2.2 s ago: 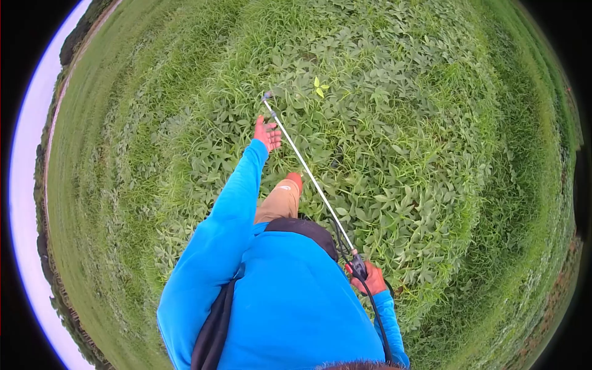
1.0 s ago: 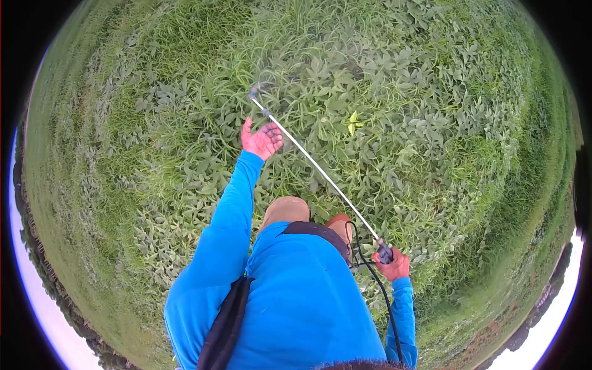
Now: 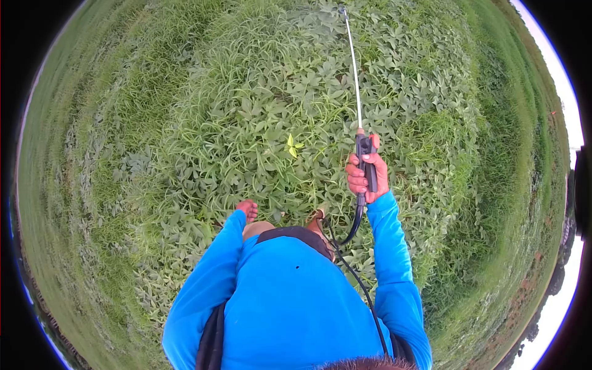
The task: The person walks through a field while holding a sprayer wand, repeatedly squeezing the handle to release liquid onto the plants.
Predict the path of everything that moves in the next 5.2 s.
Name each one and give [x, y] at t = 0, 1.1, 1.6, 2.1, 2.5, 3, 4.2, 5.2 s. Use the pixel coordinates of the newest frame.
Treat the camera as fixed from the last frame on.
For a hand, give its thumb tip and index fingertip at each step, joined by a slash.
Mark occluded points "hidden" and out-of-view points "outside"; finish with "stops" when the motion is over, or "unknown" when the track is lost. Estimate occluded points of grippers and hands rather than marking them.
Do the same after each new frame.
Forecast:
sprayer wand with black handle: [358, 102] [474, 173] [455, 118] [440, 89] [392, 25] [372, 3] [441, 38] outside
left hand: [253, 201]/[256, 206] [287, 190]/[287, 195] [284, 177]/[286, 183] [284, 184]/[282, 185] [300, 137]/[300, 141] [297, 121]/[297, 125] [309, 125]/[308, 129] [307, 80]/[307, 85]
right hand: [366, 156]/[361, 163] [461, 195]/[453, 198] [454, 144]/[448, 150] [443, 117]/[436, 123] [416, 61]/[408, 68] [376, 29]/[374, 37] [435, 50]/[431, 56] outside/[393, 2]

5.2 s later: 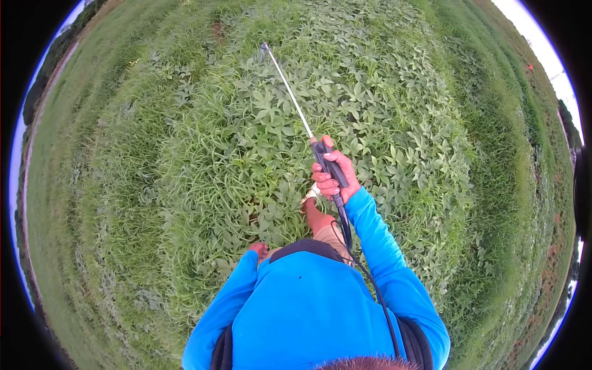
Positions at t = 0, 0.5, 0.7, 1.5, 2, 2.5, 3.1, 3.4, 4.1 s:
sprayer wand with black handle: [300, 113] [310, 50] [339, 62] [388, 65] [320, 30] [340, 29] [396, 36] [391, 25] outside
left hand: [265, 242]/[267, 247] [265, 186]/[267, 192] [275, 177]/[277, 182] [271, 172]/[273, 177] [272, 140]/[272, 145] [265, 136]/[265, 142] [300, 115]/[298, 120] [321, 86]/[321, 91] [321, 75]/[320, 80]
right hand: [329, 154]/[324, 169] [319, 80]/[317, 92] [342, 91]/[339, 103] [373, 81]/[369, 89] [338, 52]/[336, 62] [335, 49]/[335, 58] [381, 48]/[379, 55] [383, 36]/[382, 41] [343, 11]/[342, 16]

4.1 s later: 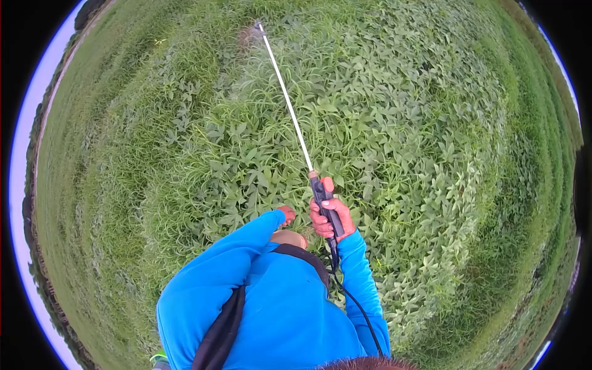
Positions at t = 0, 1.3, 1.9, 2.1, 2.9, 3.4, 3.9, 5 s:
sprayer wand with black handle: [297, 128] [442, 129] [377, 36] [392, 25] [466, 90] [494, 127] [483, 75] [444, 17]
left hand: [295, 216]/[293, 218] [305, 184]/[302, 190] [340, 137]/[337, 143] [341, 133]/[338, 138] [340, 114]/[334, 118] [351, 116]/[349, 121] [382, 93]/[379, 96] [390, 73]/[388, 77]
right hand: [326, 202]/[319, 210] [435, 154]/[424, 161] [401, 76]/[398, 84] [405, 60]/[403, 70] [455, 116]/[451, 123] [478, 140]/[472, 144] [486, 95]/[481, 96] [457, 35]/[454, 37]

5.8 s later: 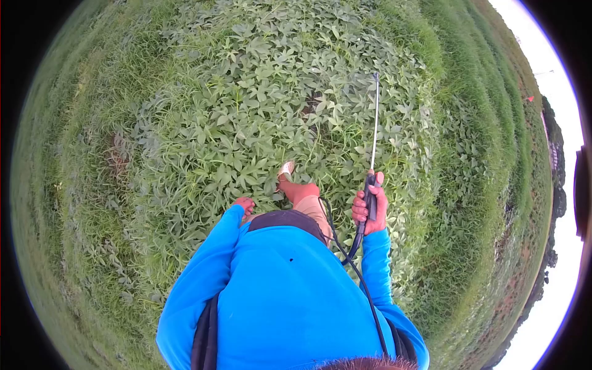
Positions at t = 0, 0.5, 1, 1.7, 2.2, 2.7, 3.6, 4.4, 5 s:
sprayer wand with black handle: [374, 148] [378, 106] [284, 48] [318, 33] [361, 49] [380, 45] [325, 2] outside [403, 2]
left hand: [252, 201]/[253, 205] [245, 170]/[246, 175] [248, 163]/[250, 166] [243, 160]/[244, 164] [250, 151]/[251, 158] [250, 128]/[250, 134] [249, 111]/[248, 115] [298, 35]/[299, 40] [308, 26]/[309, 31]
right hand: [373, 186]/[365, 196] [375, 139]/[367, 148] [324, 77]/[318, 90] [318, 57]/[315, 68] [349, 66]/[344, 77] [361, 54]/[355, 62] [335, 26]/[330, 33] [389, 10]/[384, 11] [400, 10]/[396, 13]

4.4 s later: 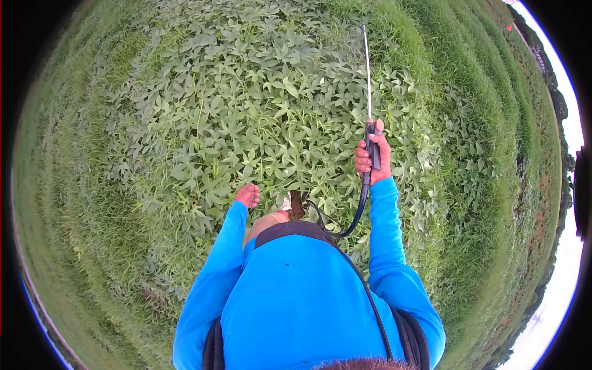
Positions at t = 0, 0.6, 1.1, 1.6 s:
sprayer wand with black handle: [369, 98] [393, 79] [318, 78] [274, 53]
left hand: [253, 185]/[257, 189] [258, 173]/[263, 178] [256, 182]/[261, 186] [280, 171]/[284, 175]
right hand: [373, 135]/[366, 146] [391, 112]/[384, 122] [359, 110]/[355, 122] [322, 78]/[325, 88]

